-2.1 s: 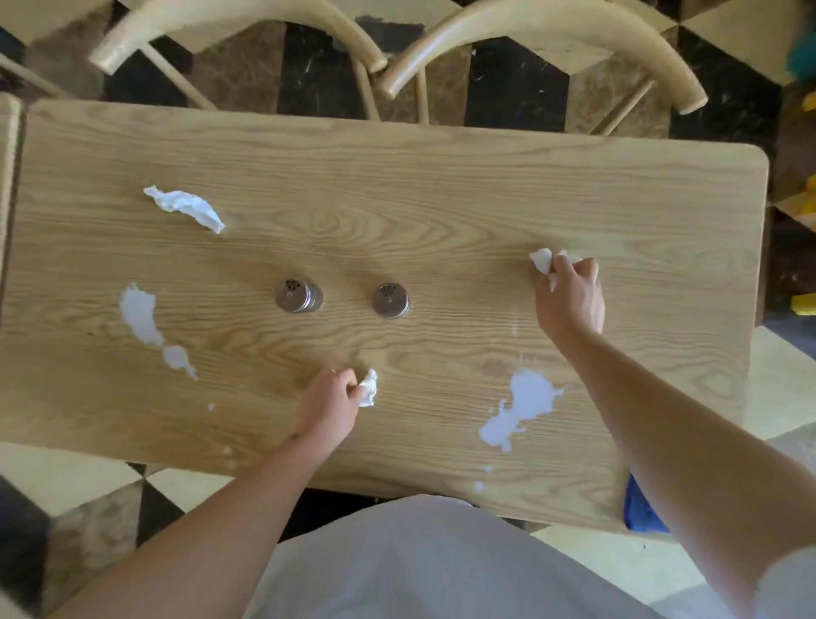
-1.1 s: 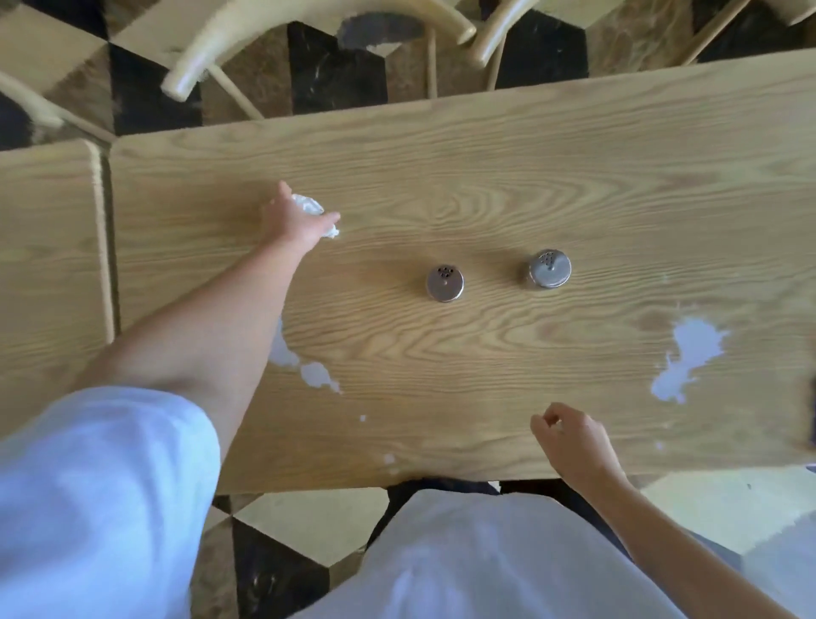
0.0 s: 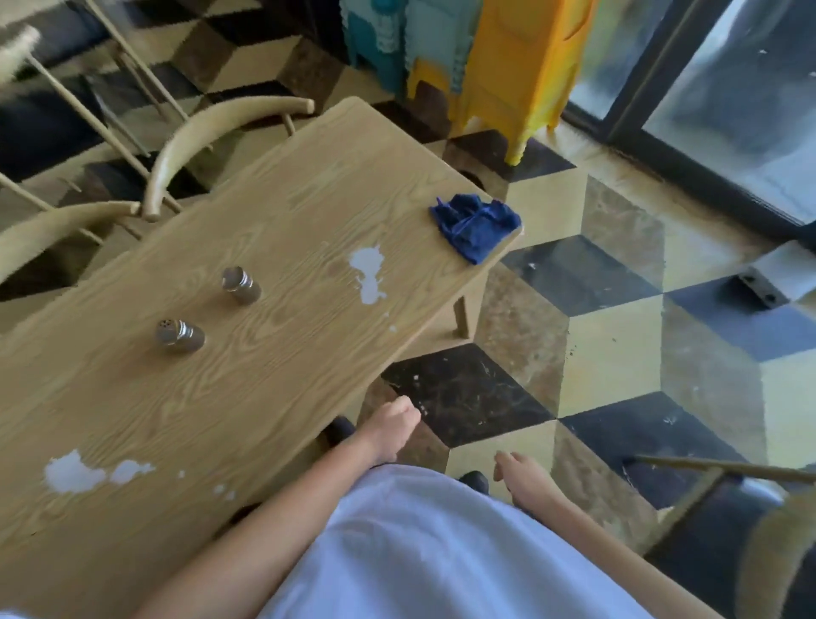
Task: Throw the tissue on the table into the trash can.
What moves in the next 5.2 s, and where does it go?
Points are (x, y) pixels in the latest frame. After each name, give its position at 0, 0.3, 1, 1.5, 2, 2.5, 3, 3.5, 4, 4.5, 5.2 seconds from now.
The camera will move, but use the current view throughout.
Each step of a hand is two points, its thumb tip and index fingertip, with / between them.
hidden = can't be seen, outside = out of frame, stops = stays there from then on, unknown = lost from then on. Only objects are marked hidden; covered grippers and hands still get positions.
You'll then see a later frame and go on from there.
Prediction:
crumpled white tissue: hidden hidden hidden hidden hidden hidden (604, 181) (526, 185) (467, 215) (440, 226) (440, 226)
twisted white tissue: (356, 412) (448, 429) (525, 313) (501, 276) (542, 239) (562, 191) (527, 151) (493, 129) (464, 151) (474, 184) (472, 237)
left hand: (413, 417)/(415, 429) (447, 453)/(437, 418) (518, 310)/(531, 314) (512, 284)/(501, 286) (545, 243)/(555, 245) (571, 190)/(561, 193) (522, 150)/(522, 156) (491, 135)/(488, 133) (464, 156)/(460, 153) (494, 189)/(494, 195) (483, 254)/(485, 255)
right hand: (502, 453)/(495, 475) (559, 499)/(557, 496) (663, 448)/(644, 437) (649, 330)/(648, 332) (674, 248)/(664, 259) (674, 200)/(659, 208) (620, 109)/(614, 114) (532, 106)/(530, 114) (474, 144)/(466, 149) (521, 159)/(519, 166) (486, 248)/(475, 250)

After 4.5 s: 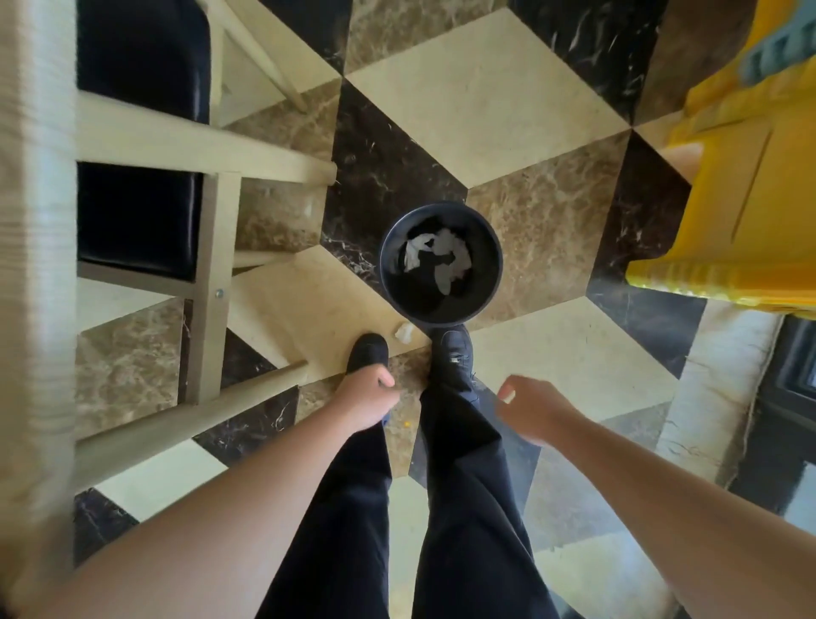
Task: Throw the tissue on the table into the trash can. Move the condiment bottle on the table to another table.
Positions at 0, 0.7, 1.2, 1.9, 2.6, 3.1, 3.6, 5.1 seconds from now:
left hand: (391, 393)/(396, 387) (381, 361)/(382, 363) (357, 381)/(357, 385) (302, 454)/(323, 439) outside outside outside outside
right hand: (504, 400)/(502, 392) (409, 350)/(404, 331) (401, 350)/(399, 350) (415, 469)/(421, 469) outside outside outside outside

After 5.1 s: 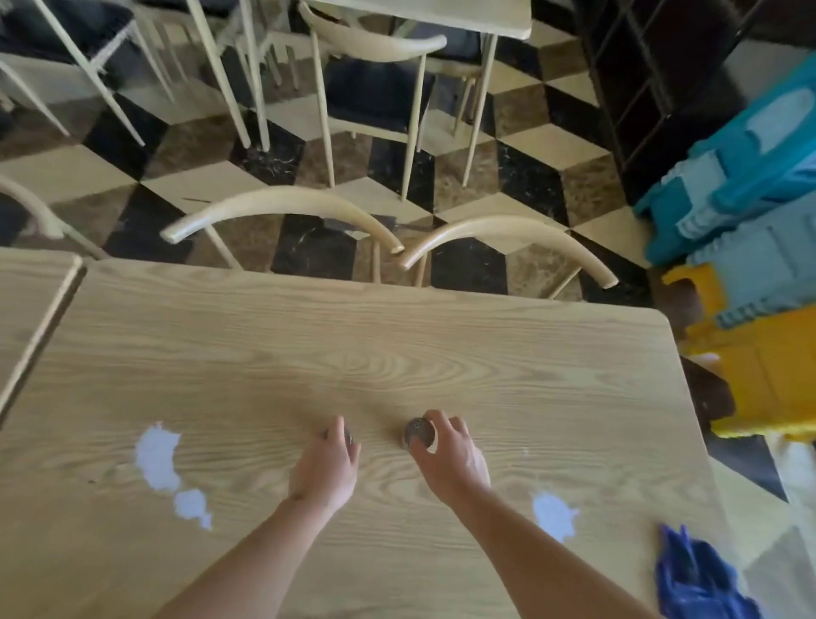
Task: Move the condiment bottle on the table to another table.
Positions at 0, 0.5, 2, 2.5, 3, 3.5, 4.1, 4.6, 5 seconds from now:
metal-lidded condiment shaker: (342, 439) (339, 506) outside outside outside outside outside outside outside
metal-lidded condiment shaker: (420, 434) (413, 442) (118, 596) outside outside outside outside outside outside
left hand: (355, 440)/(341, 429) (355, 513)/(346, 488) outside outside outside outside outside outside outside
right hand: (415, 437)/(424, 422) (412, 490)/(399, 454) outside outside outside outside outside outside outside

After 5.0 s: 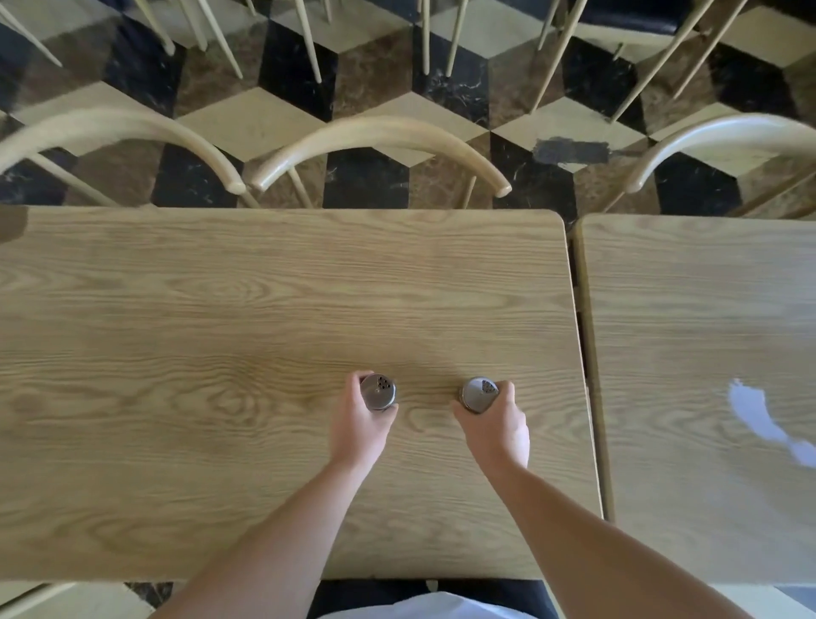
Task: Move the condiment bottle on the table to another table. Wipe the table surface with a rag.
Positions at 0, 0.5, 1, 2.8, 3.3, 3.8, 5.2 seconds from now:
left hand: (396, 407)/(376, 381) (400, 408)/(372, 387) (401, 413)/(366, 399) unknown
right hand: (455, 401)/(486, 398) (456, 415)/(463, 386) (452, 417)/(468, 395) outside outside outside outside

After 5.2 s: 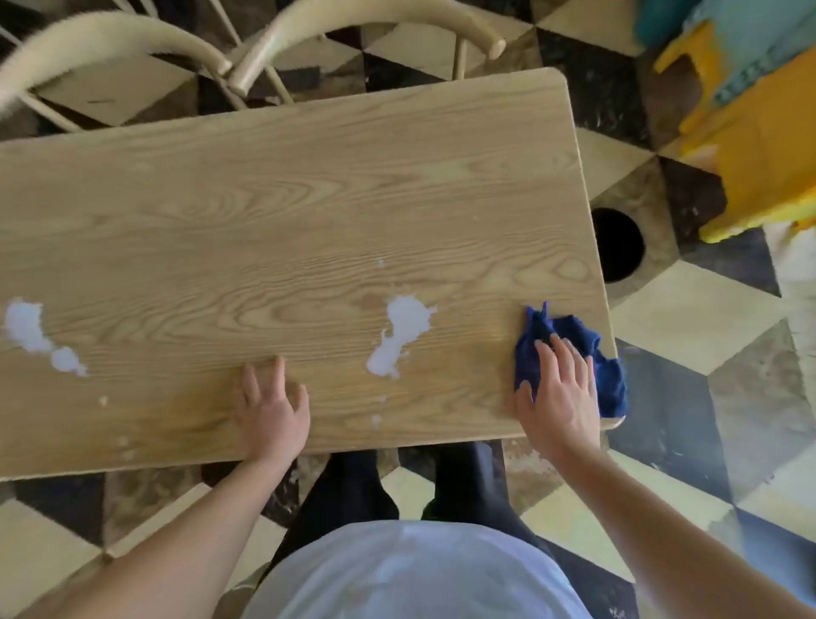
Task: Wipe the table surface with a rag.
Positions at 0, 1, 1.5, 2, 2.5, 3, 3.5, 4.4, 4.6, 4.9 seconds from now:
blue rag: (567, 364) (511, 165) (287, 161) (512, 184) (400, 195) (378, 305) (532, 272) (430, 266) (493, 284) (525, 347)
left hand: (301, 388)/(278, 361) (309, 291)/(292, 262) (308, 291)/(291, 264) (305, 290)/(287, 264) (306, 291)/(286, 264) (298, 289)/(288, 262) (297, 288)/(288, 260) (300, 290)/(288, 261) (294, 307)/(284, 282) (277, 385)/(262, 358)
right hand: (528, 386)/(543, 349) (482, 157)/(505, 131) (254, 179)/(259, 152) (478, 197)/(498, 166) (363, 202)/(385, 173) (345, 329)/(343, 298) (496, 264)/(531, 242) (392, 280)/(401, 246) (460, 301)/(468, 266) (492, 343)/(520, 314)

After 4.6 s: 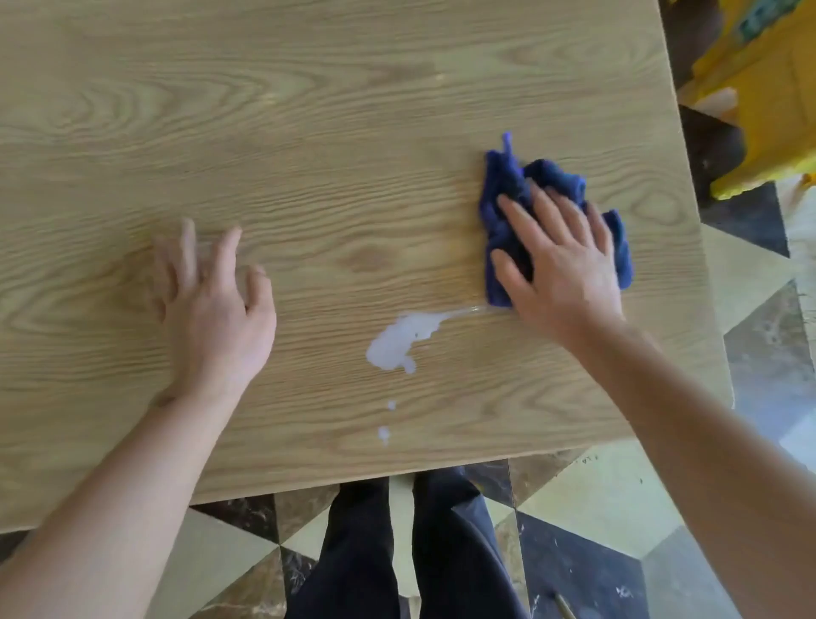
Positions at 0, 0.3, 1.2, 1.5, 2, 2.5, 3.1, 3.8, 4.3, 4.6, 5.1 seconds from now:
blue rag: (552, 230) (601, 323) (541, 304) (340, 388) (601, 167) (330, 358) (445, 124) (472, 325) (378, 324) (301, 410) (8, 469)
left hand: (249, 271)/(230, 232) (227, 393)/(202, 351) (219, 404)/(197, 351) (215, 402)/(197, 350) (220, 404)/(199, 350) (221, 412)/(199, 353) (226, 409)/(200, 350) (228, 409)/(202, 351) (238, 405)/(210, 346) (171, 455)/(153, 383) outside
right hand: (503, 256)/(512, 206) (553, 318)/(589, 274) (490, 315)/(521, 268) (297, 430)/(286, 377) (547, 164)/(583, 124) (286, 408)/(281, 355) (381, 134)/(418, 90) (422, 366)/(431, 308) (319, 360)/(332, 299) (236, 437)/(250, 373) outside

